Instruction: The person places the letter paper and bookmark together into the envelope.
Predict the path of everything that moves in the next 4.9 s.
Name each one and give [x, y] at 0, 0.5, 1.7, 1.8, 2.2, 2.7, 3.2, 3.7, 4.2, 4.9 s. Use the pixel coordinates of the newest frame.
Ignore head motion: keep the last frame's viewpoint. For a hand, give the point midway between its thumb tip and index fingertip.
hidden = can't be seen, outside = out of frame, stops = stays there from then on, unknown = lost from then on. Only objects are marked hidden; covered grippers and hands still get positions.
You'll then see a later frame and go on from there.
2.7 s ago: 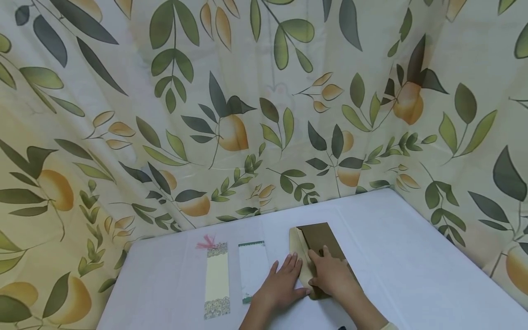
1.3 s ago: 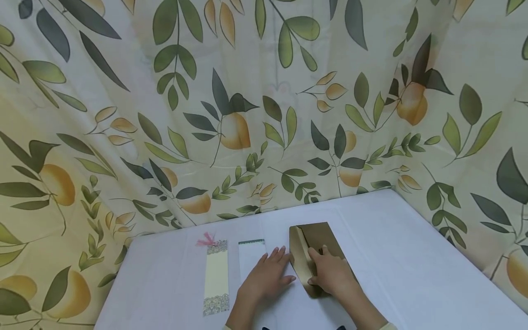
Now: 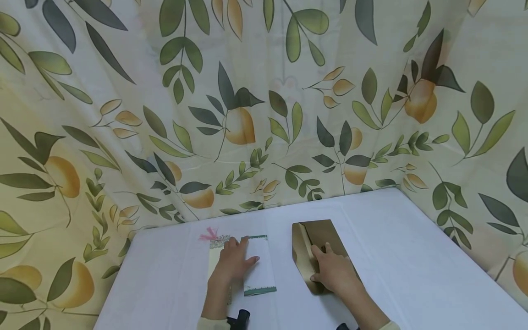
white letter paper with green edges: [260, 266] [260, 266] [260, 259] [260, 259] [261, 260] [261, 261] [260, 263] [265, 267] [268, 258] [274, 254]
left hand: [263, 248] [254, 245] [262, 249] [264, 249] [269, 258] [265, 258] [265, 259] [271, 256] [272, 248] [279, 247]

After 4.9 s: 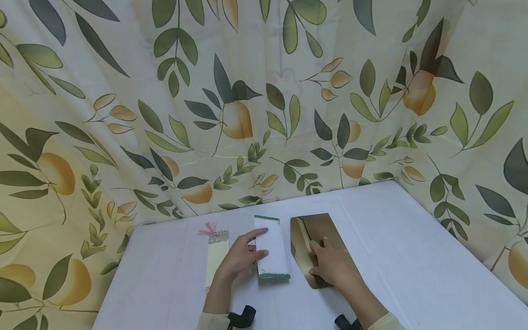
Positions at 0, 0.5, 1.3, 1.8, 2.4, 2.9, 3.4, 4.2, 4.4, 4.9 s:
white letter paper with green edges: [271, 247] [280, 252] [282, 247] [285, 243] [290, 248] [288, 249] [294, 249] [298, 248] [300, 248] [303, 249]
left hand: [277, 241] [286, 245] [284, 239] [287, 239] [291, 242] [289, 241] [293, 243] [299, 245] [301, 245] [306, 247]

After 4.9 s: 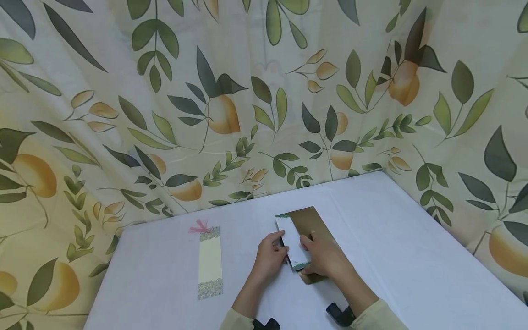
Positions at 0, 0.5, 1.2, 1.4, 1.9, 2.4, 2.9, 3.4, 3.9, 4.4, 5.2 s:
left hand: [297, 240] [301, 239] [309, 237] [311, 236] [312, 238] [311, 237] [312, 240] [312, 240] [305, 237] [287, 227] [254, 227]

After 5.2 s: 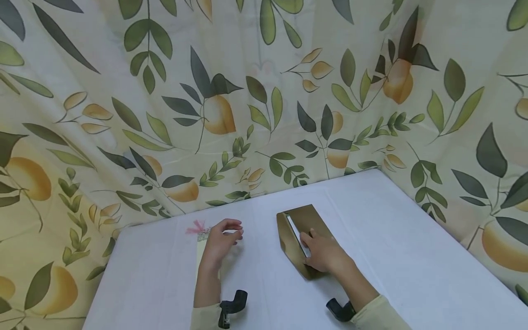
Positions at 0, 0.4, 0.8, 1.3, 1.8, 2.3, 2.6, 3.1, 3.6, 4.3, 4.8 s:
cream bookmark with pink ribbon: [202, 247] [202, 247] [202, 247] [202, 264] [203, 263] [205, 260] [204, 260] [205, 259] [205, 258] [205, 255] [213, 250]
left hand: [251, 227] [240, 231] [227, 237] [217, 241] [218, 245] [216, 243] [216, 244] [217, 245] [224, 245] [225, 242] [231, 237]

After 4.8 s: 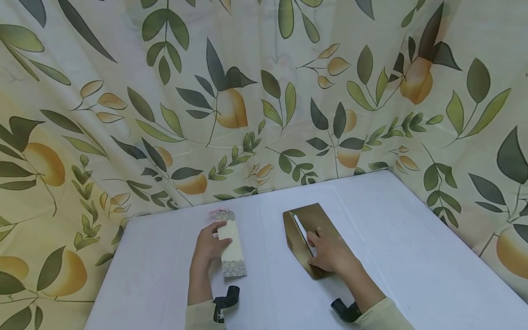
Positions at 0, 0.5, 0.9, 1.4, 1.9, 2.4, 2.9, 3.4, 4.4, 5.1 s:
cream bookmark with pink ribbon: [230, 244] [239, 240] [244, 240] [253, 239] [264, 240] [273, 243] [282, 243] [283, 240] [290, 242] [291, 244]
left hand: [238, 232] [246, 231] [251, 229] [262, 228] [270, 230] [278, 233] [286, 234] [286, 230] [294, 231] [295, 233]

